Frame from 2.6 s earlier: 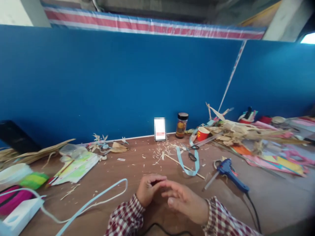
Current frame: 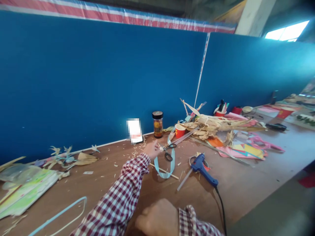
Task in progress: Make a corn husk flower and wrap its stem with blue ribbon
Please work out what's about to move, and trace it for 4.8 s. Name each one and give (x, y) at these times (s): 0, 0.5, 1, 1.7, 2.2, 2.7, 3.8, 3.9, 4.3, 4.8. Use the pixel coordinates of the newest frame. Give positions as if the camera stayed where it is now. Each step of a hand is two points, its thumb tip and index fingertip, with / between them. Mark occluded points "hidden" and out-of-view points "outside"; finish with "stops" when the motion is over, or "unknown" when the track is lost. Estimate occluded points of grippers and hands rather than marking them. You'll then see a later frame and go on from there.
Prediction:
left hand: (162, 150)/(161, 144) (163, 146)/(163, 144) (155, 146)/(162, 149) (151, 161)/(155, 158) (146, 167)/(150, 169) (145, 173)/(147, 171) (136, 167)/(143, 165) (130, 168)/(134, 163) (125, 166)/(127, 163) (128, 167)/(129, 162)
right hand: outside/(143, 226) outside/(144, 220) (157, 161)/(157, 148) (149, 161)/(145, 160) (146, 166)/(144, 166) (146, 170)/(145, 170) (158, 155)/(157, 159) (164, 151)/(163, 154) (163, 149)/(164, 148) (179, 135)/(183, 133)

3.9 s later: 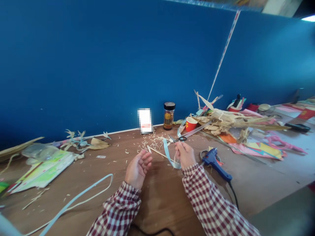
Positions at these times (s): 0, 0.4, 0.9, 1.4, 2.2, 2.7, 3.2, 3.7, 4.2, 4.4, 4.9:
left hand: (142, 155)/(145, 151) (137, 153)/(138, 150) (140, 154)/(140, 150) (143, 154)/(135, 143) (145, 160)/(146, 156) (132, 153)/(133, 153) (139, 157)/(141, 155) (142, 158)/(141, 160) (142, 158)/(138, 151) (140, 158)/(140, 154) (150, 170)/(147, 154)
right hand: (177, 141)/(175, 145) (178, 138)/(178, 138) (192, 127)/(196, 125) (167, 141)/(165, 128) (155, 149)/(141, 152) (191, 130)/(186, 131) (148, 163)/(147, 162) (147, 163)/(145, 165) (188, 132)/(181, 136) (181, 134)/(177, 135) (148, 161)/(144, 161)

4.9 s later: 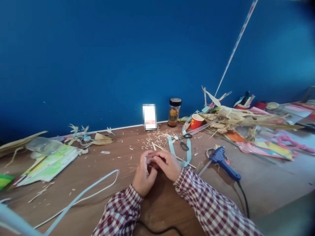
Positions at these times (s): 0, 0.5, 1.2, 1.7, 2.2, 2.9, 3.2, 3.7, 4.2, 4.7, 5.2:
left hand: (157, 167)/(154, 151) (155, 166)/(152, 149) (151, 166)/(147, 146) (151, 164)/(145, 145) (150, 165)/(146, 145) (149, 166)/(149, 147) (151, 167)/(152, 149) (150, 166)/(149, 147) (149, 159)/(147, 148) (152, 160)/(153, 153) (143, 152)/(150, 150)
right hand: (154, 158)/(150, 158) (154, 162)/(153, 161) (153, 164)/(156, 162) (154, 163)/(154, 158) (153, 164)/(156, 163) (157, 161)/(153, 161) (157, 161)/(155, 163) (159, 154)/(157, 156) (156, 156)/(158, 159) (157, 155)/(153, 156) (157, 159)/(151, 151)

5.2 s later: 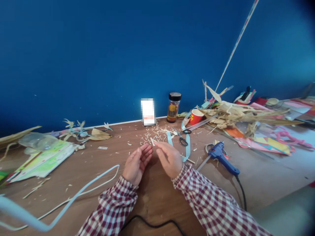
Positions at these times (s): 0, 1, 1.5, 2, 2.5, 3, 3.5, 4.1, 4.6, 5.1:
light blue ribbon: (186, 158) (186, 158) (186, 158) (186, 158) (186, 158) (186, 158) (186, 158) (186, 158) (177, 158) (178, 145)
small corn husk piece: (153, 142) (153, 142) (153, 142) (151, 143) (145, 152) (146, 153) (145, 151) (144, 155) hidden hidden
left hand: (142, 148)/(148, 145) (148, 154)/(140, 142) (145, 153)/(137, 142) (146, 153)/(140, 143) (144, 149)/(145, 147) (148, 152)/(147, 151) (144, 149)/(144, 152) (144, 150)/(143, 151) (144, 148)/(143, 151) (146, 150)/(145, 151)
right hand: (155, 154)/(150, 146) (174, 136)/(173, 137) (153, 143)/(155, 142) (156, 144)/(155, 143) (147, 154)/(149, 158) (148, 155)/(151, 158) (148, 154)/(147, 157) (146, 158)/(147, 162) (171, 146)/(173, 147) (182, 133)/(181, 130)

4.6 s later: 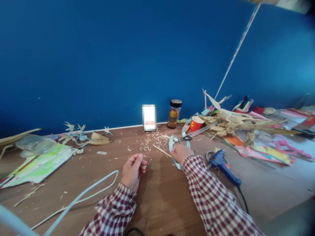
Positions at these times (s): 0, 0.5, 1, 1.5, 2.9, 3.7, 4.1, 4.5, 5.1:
light blue ribbon: (178, 165) (180, 153) (182, 155) stops
small corn husk piece: hidden (173, 143) (170, 142) (167, 141) (146, 160) (146, 156) (144, 157) (143, 164) (141, 165)
right hand: (172, 152)/(174, 154) (182, 139)/(181, 136) (173, 141)/(170, 142) (168, 142)/(168, 142) (148, 161)/(149, 157) (146, 162)/(150, 162) (148, 162)/(148, 164) (147, 168)/(147, 169) (168, 135)/(168, 136)

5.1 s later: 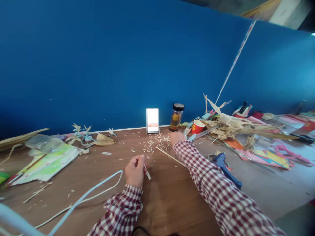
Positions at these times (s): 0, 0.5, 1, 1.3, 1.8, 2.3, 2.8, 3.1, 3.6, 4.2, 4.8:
long thin corn husk strip: (175, 159) (175, 159) (175, 159) (175, 159) (175, 159) (175, 159) (175, 159) (175, 159) (175, 159) (170, 155) (165, 151)
small corn husk piece: (145, 166) (150, 164) (146, 165) (147, 166) (148, 162) (147, 160) (149, 165) (150, 165) (151, 165) stops
small corn husk piece: hidden (169, 135) (155, 157) (153, 160) (153, 157) (153, 156) (151, 160) (151, 157) (153, 159) (148, 155) (148, 155)
left hand: (145, 155)/(145, 157) (150, 157)/(150, 156) (146, 156)/(147, 157) (147, 156)/(148, 156) (149, 159)/(147, 154) (150, 159)/(148, 155) (149, 158)/(148, 157) (151, 158)/(149, 153) (153, 159)/(154, 156) (151, 157)/(149, 156) (151, 157)/(150, 156)
right hand: (170, 137)/(170, 138) (169, 135)/(168, 136) (154, 154)/(155, 159) (152, 158)/(152, 158) (152, 165)/(152, 157) (152, 162)/(153, 158) (153, 162)/(152, 162) (153, 160)/(153, 160) (154, 160)/(155, 159) (170, 155)/(171, 154) (168, 154)/(165, 153)

